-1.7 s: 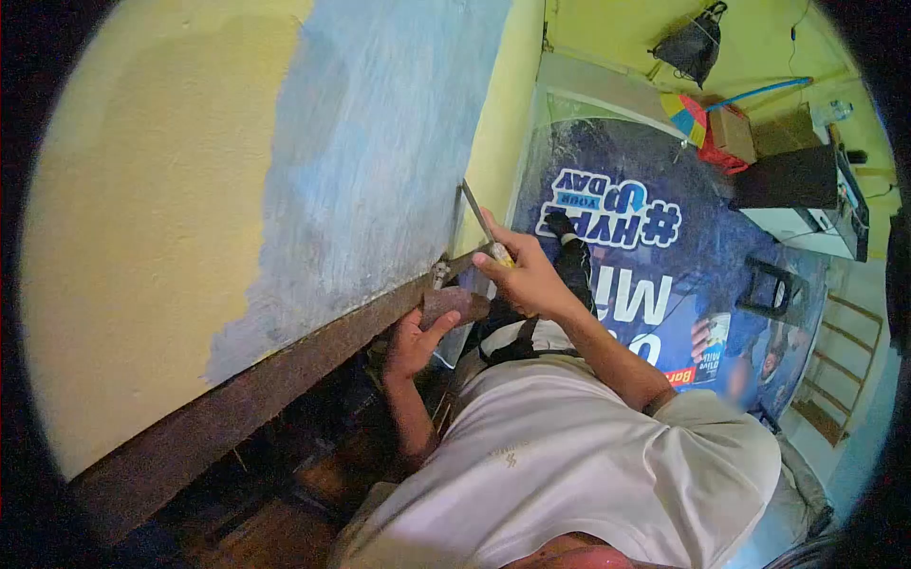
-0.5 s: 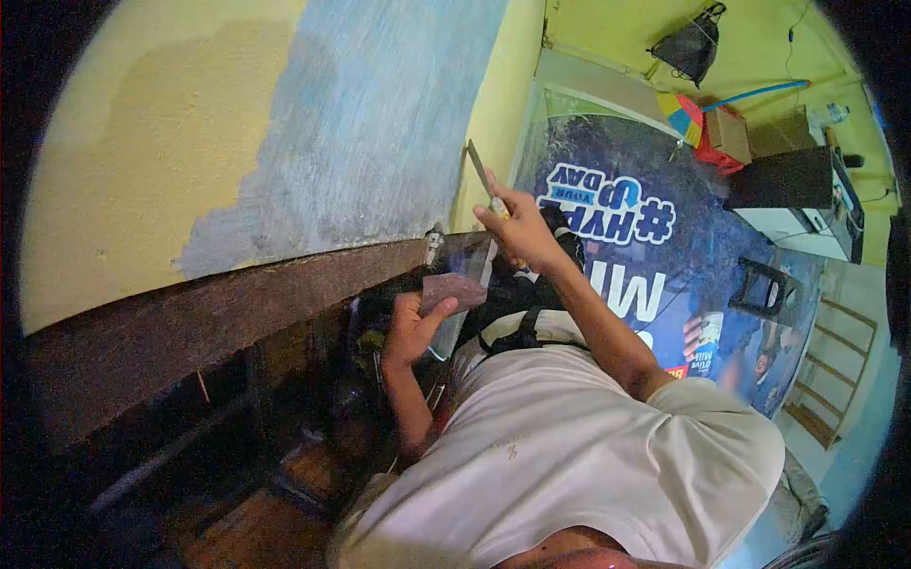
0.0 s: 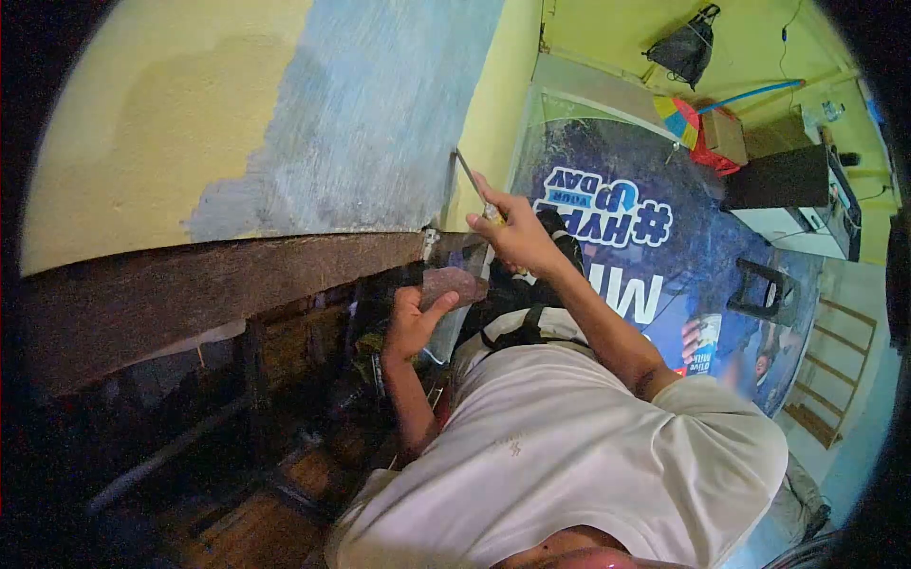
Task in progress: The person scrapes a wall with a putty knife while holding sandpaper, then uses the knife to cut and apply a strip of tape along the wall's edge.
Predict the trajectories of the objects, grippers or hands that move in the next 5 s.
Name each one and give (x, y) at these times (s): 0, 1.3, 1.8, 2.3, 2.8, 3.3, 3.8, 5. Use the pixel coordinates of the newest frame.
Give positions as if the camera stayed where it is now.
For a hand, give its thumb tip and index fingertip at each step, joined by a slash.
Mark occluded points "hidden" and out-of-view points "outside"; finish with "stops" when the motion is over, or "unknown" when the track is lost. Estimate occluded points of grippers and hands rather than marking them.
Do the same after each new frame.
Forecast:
putty knife with yellow handle: (483, 198) (481, 201) (483, 187) (489, 167) (491, 170) (493, 164) (488, 171) (499, 221)
reddish-brown piece of sandpaper: (453, 287) (462, 278) (457, 277) (449, 269) (454, 269) (459, 271) stops
left hand: (455, 298)/(454, 291) (461, 285)/(461, 281) (456, 285)/(457, 278) (450, 278)/(450, 265) (457, 280)/(456, 269) (463, 280)/(461, 272) (470, 275)/(466, 266) (461, 285)/(462, 283)
right hand: (469, 225)/(474, 181) (466, 218)/(469, 170) (468, 206)/(474, 162) (474, 187)/(478, 147) (475, 185)/(480, 148) (481, 178)/(482, 140) (472, 182)/(479, 137) (497, 235)/(495, 197)

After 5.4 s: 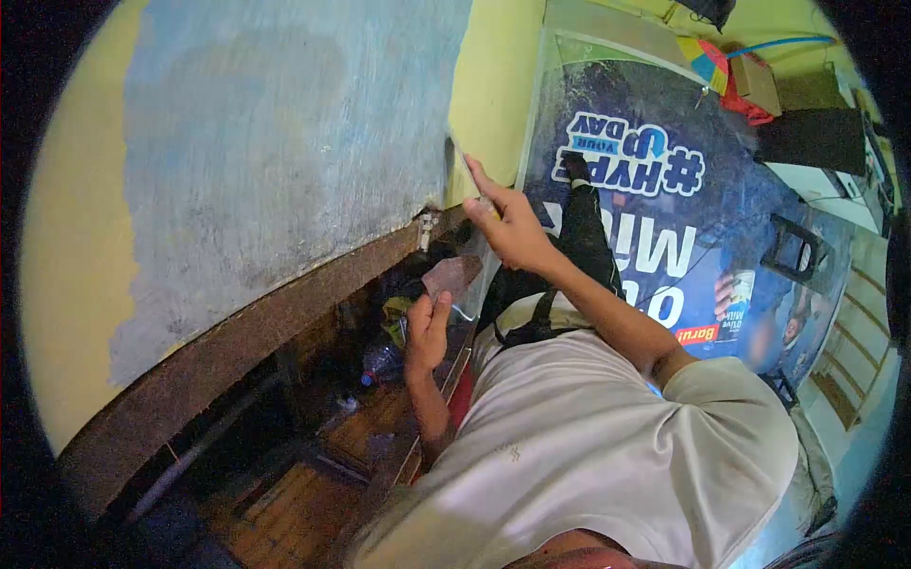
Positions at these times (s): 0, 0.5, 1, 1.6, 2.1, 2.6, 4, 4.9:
putty knife with yellow handle: (480, 192) (481, 189) (482, 186) (483, 187) (484, 183) (487, 180) (493, 178) (480, 181)
reddish-brown piece of sandpaper: (451, 276) (451, 265) (452, 256) (468, 255) (465, 258) (464, 255) (457, 247) (452, 245)
left hand: (445, 291)/(438, 315) (453, 281)/(438, 307) (455, 274)/(452, 286) (471, 262)/(476, 264) (471, 268)/(470, 280) (468, 270)/(465, 282) (453, 261)/(438, 285) (451, 257)/(442, 281)

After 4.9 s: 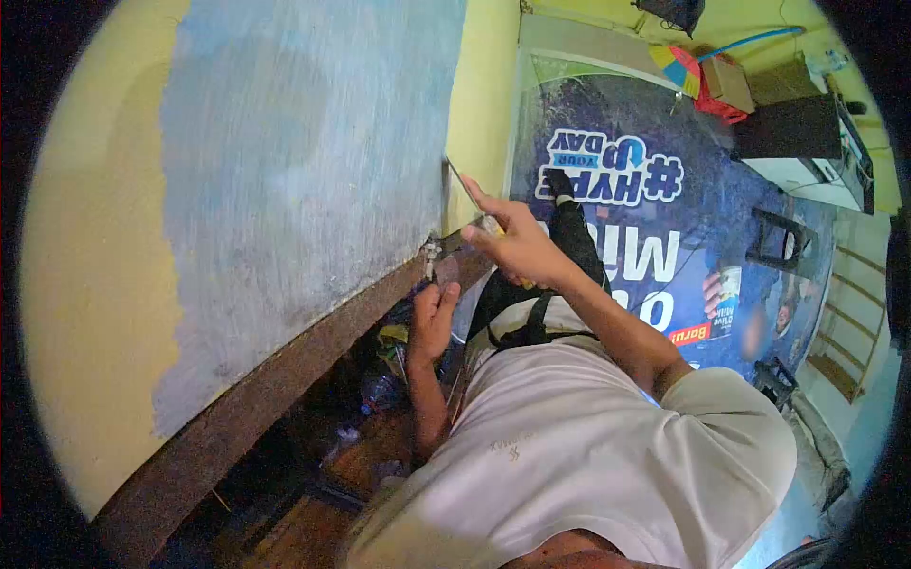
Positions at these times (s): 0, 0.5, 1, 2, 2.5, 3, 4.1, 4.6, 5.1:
putty knife with yellow handle: (478, 209) (481, 208) (481, 208) (482, 208) (481, 211) (481, 212) (487, 187) (483, 193) (484, 180)
left hand: (453, 281)/(445, 305) (452, 277)/(448, 297) (462, 282)/(464, 288) (452, 279)/(448, 301) (461, 281)/(458, 303) (464, 277)/(467, 286) (463, 282)/(458, 303) (468, 281)/(463, 300) (462, 284)/(456, 303)
right hand: (467, 234)/(468, 181) (466, 227)/(464, 170) (466, 221)/(466, 168) (467, 224)/(464, 169) (467, 222)/(464, 168) (467, 227)/(466, 171) (471, 221)/(467, 171) (468, 224)/(467, 169) (464, 202)/(466, 151)

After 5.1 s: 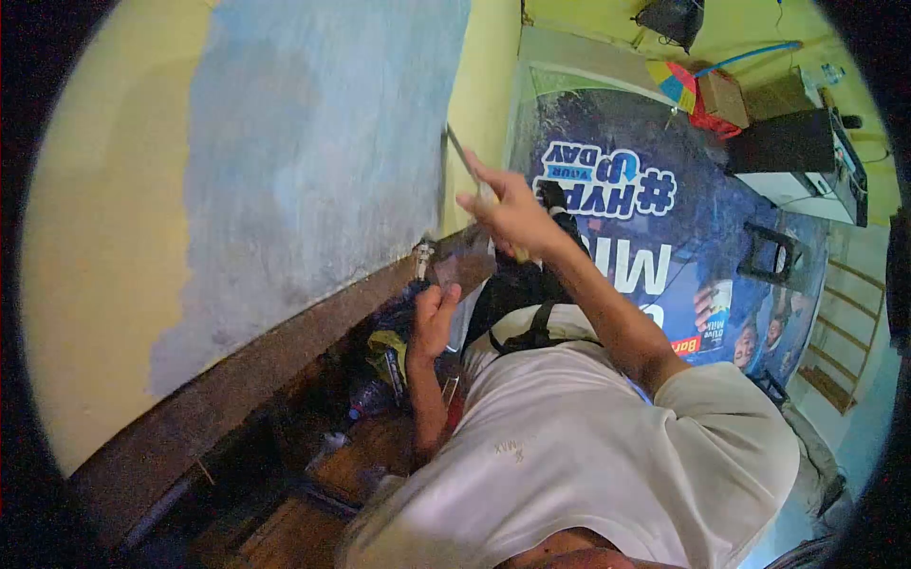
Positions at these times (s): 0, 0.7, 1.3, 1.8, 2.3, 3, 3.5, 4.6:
putty knife with yellow handle: (480, 184) (481, 182) (481, 195) (478, 210) (477, 237) (469, 209) (470, 217) (530, 271)
left hand: (454, 288)/(448, 307) (454, 280)/(442, 307) (452, 281)/(454, 299) (448, 285)/(442, 306) (449, 290)/(450, 310) (437, 297)/(440, 314) (446, 293)/(450, 307) (456, 304)/(462, 282)
right hand: (460, 205)/(464, 155) (460, 199)/(465, 150) (464, 223)/(465, 170) (460, 228)/(461, 178) (465, 260)/(458, 206) (454, 237)/(454, 184) (453, 239)/(454, 183) (540, 301)/(511, 266)

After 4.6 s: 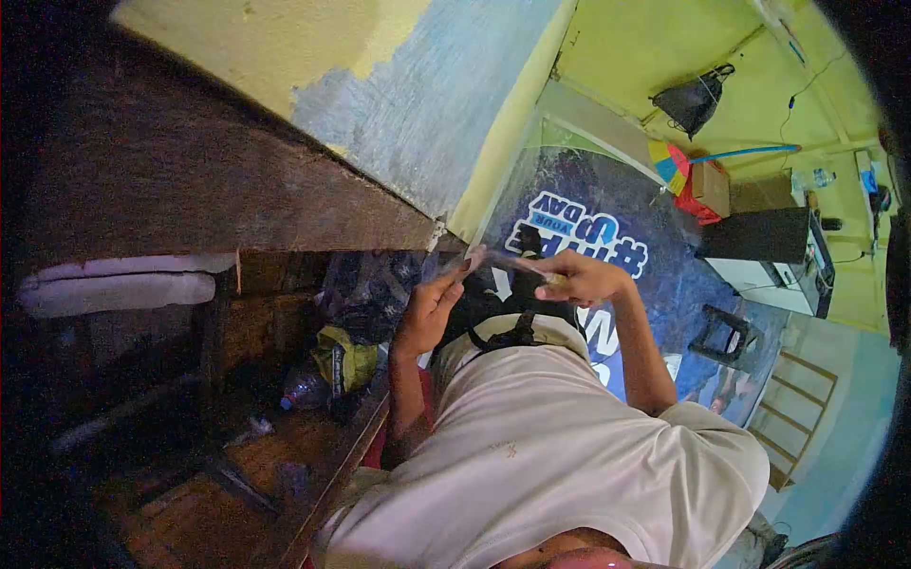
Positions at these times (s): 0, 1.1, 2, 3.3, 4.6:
putty knife with yellow handle: (532, 269) (492, 203) (487, 238) (490, 209) (486, 233)
reddish-brown piece of sandpaper: (470, 263) (440, 272) (444, 267) (442, 263) (434, 278)
left hand: (459, 283)/(466, 267) (430, 287)/(430, 303) (437, 280)/(438, 297) (432, 278)/(425, 298) (423, 294)/(412, 313)
right hand: (537, 296)/(515, 263) (473, 215)/(488, 179) (469, 256)/(475, 202) (474, 220)/(489, 166) (470, 242)/(483, 200)

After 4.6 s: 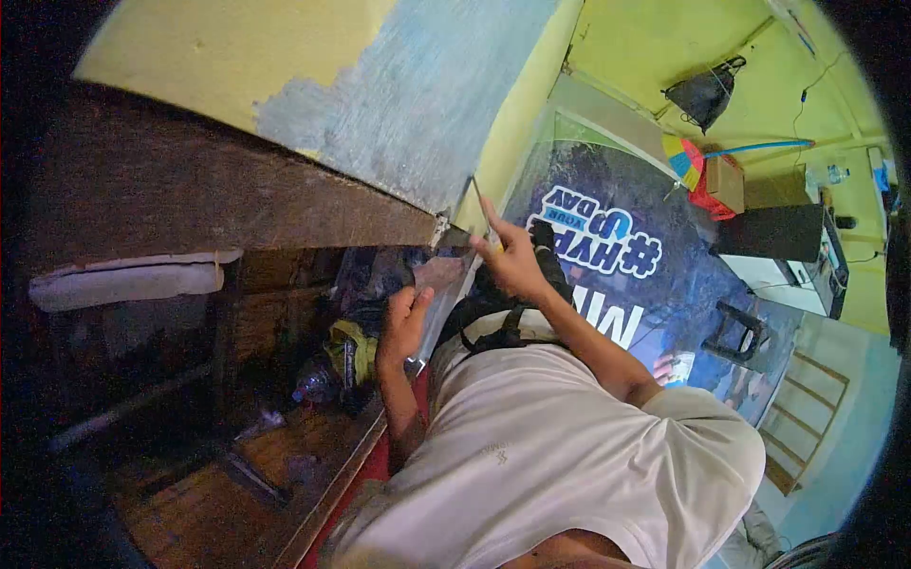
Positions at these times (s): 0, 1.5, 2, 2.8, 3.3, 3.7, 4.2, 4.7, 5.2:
putty knife with yellow handle: (490, 228) (493, 224) (496, 217) (495, 204) (502, 190) (499, 203) (503, 189) stops
reddish-brown piece of sandpaper: (438, 273) (455, 272) (455, 271) (453, 272) (455, 269) (465, 268) (479, 277) stops
left hand: (427, 289)/(416, 308) (446, 288)/(449, 285) (446, 287)/(448, 288) (442, 288)/(446, 291) (443, 287)/(449, 279) (449, 289)/(448, 288) (466, 290)/(471, 282) (467, 292)/(456, 305) (466, 291)/(464, 294)
right hand: (473, 237)/(487, 194) (476, 234)/(485, 186) (478, 231)/(487, 189) (478, 219)/(487, 176) (481, 204)/(490, 165) (484, 214)/(494, 172) (485, 203)/(496, 165) (483, 206)/(493, 164) (487, 197)/(497, 160)

